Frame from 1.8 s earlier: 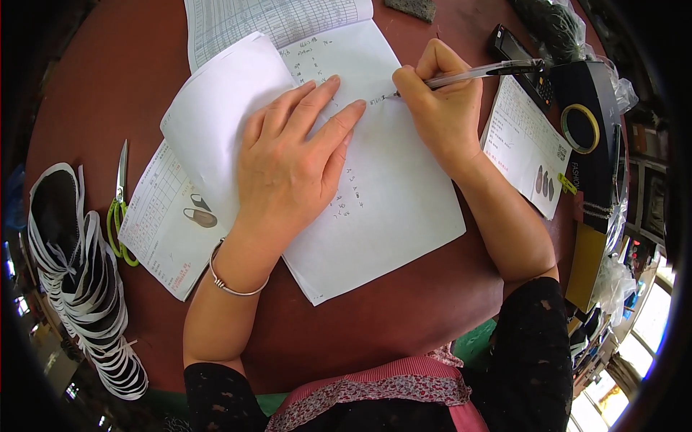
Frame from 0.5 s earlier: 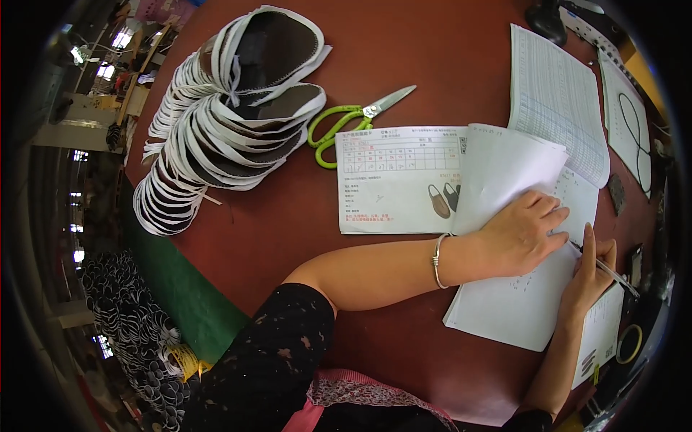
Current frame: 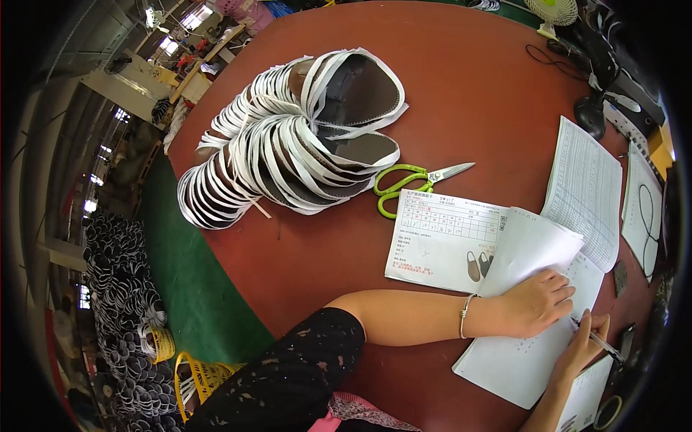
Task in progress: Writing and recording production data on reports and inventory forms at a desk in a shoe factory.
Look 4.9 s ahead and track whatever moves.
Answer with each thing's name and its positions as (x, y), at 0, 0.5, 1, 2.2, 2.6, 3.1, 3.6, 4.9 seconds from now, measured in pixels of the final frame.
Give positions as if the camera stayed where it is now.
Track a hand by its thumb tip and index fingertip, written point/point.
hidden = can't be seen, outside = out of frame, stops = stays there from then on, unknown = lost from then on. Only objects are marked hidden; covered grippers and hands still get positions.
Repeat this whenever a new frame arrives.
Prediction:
right hand: (591, 311)/(586, 330) (587, 312)/(585, 331) (586, 312)/(584, 332) (587, 310)/(586, 333) (583, 311)/(582, 333) (578, 310)/(579, 331) (577, 310)/(579, 330) (583, 316)/(582, 333)

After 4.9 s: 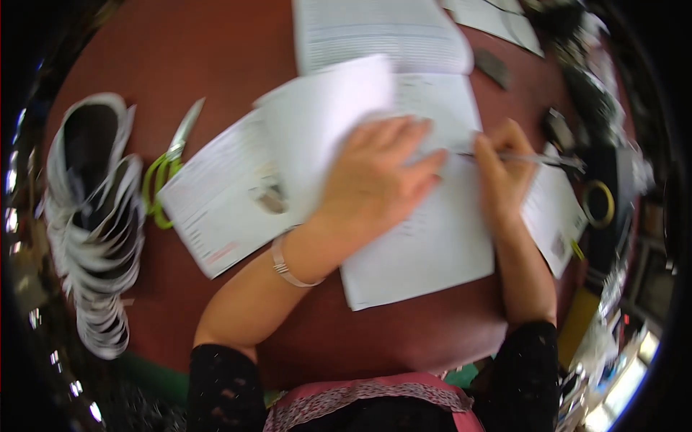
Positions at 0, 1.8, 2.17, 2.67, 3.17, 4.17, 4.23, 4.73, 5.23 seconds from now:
clear ballpoint pen with black cap: (521, 158) (522, 156) (528, 148) (535, 156) (532, 159) stops
right hand: (478, 138)/(493, 157) (471, 136)/(493, 157) (493, 129)/(507, 150) (496, 129)/(509, 154) (484, 133)/(501, 157) stops

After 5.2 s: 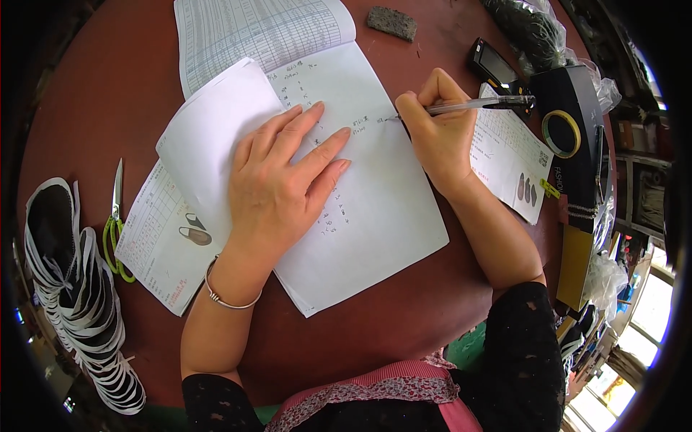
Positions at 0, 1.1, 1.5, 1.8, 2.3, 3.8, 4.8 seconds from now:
clear ballpoint pen with black cap: (465, 106) (446, 124) (443, 124) (457, 121) (455, 117) (441, 128) (438, 128)
left hand: (337, 164)/(342, 135) (340, 163)/(342, 138) (343, 164)/(347, 141) (359, 156)/(352, 140) (356, 156)/(346, 155) (334, 159)/(330, 157) unknown
right hand: (400, 95)/(426, 114) (380, 110)/(408, 130) (377, 114)/(406, 132) (397, 103)/(425, 127) (401, 102)/(427, 125) (371, 118)/(403, 134) (370, 122)/(401, 137)

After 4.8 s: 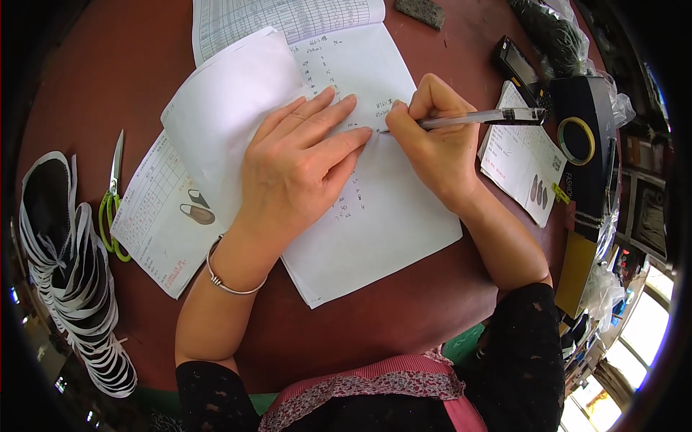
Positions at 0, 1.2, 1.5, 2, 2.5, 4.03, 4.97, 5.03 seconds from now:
clear ballpoint pen with black cap: (463, 120) (465, 129) (467, 127) (470, 137) (471, 136) (472, 152) (474, 162) (475, 161)
right hand: (392, 106)/(425, 125) (394, 112)/(427, 131) (396, 112)/(429, 132) (399, 120)/(434, 141) (400, 122)/(433, 139) (403, 132)/(434, 150) (405, 142)/(437, 160) (405, 142)/(438, 160)

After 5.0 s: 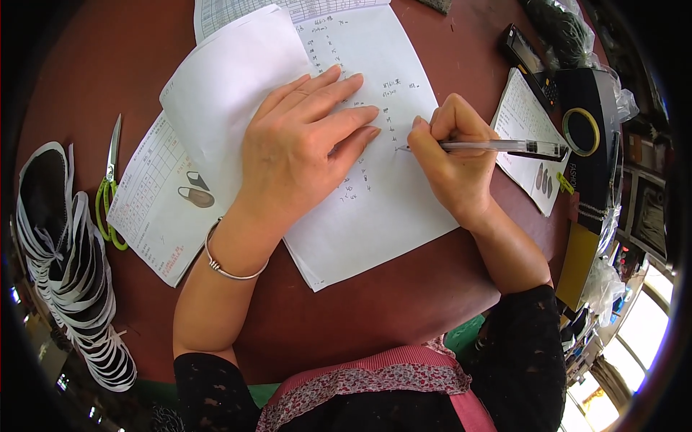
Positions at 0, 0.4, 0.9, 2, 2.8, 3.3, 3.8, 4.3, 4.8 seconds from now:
clear ballpoint pen with black cap: (482, 145) (484, 147) (483, 156) (485, 161) (485, 86) (487, 89) (486, 93) (481, 95) (483, 103)
right hand: (411, 124)/(445, 143) (416, 125)/(448, 145) (413, 131)/(447, 151) (420, 139)/(451, 160) (423, 72)/(448, 91) (431, 73)/(450, 93) (427, 77)/(447, 94) (416, 80)/(443, 98) (415, 88)/(446, 106)

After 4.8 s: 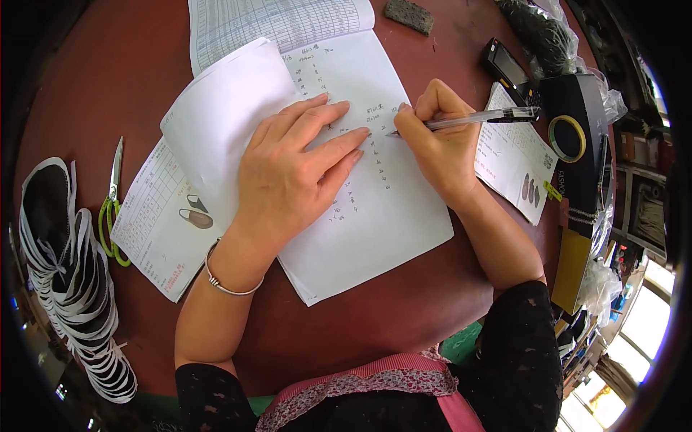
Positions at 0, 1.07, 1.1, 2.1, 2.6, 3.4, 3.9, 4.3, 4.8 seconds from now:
clear ballpoint pen with black cap: (464, 121) (484, 125) (483, 126) (468, 137) (475, 146) (470, 147) (492, 155) (484, 150) (473, 157)
left hand: (349, 151)/(360, 135) (369, 154)/(369, 143) (370, 154)/(369, 144) (350, 156)/(359, 134) (349, 154)/(361, 134) (348, 155)/(357, 135) (371, 157)/(370, 141) (359, 158)/(362, 139) (351, 155)/(360, 135)
right hand: (399, 111)/(429, 127) (431, 107)/(451, 127) (431, 107)/(452, 129) (402, 121)/(433, 140) (410, 128)/(438, 147) (407, 129)/(436, 148) (436, 131)/(461, 154) (430, 131)/(452, 152) (408, 137)/(439, 158)

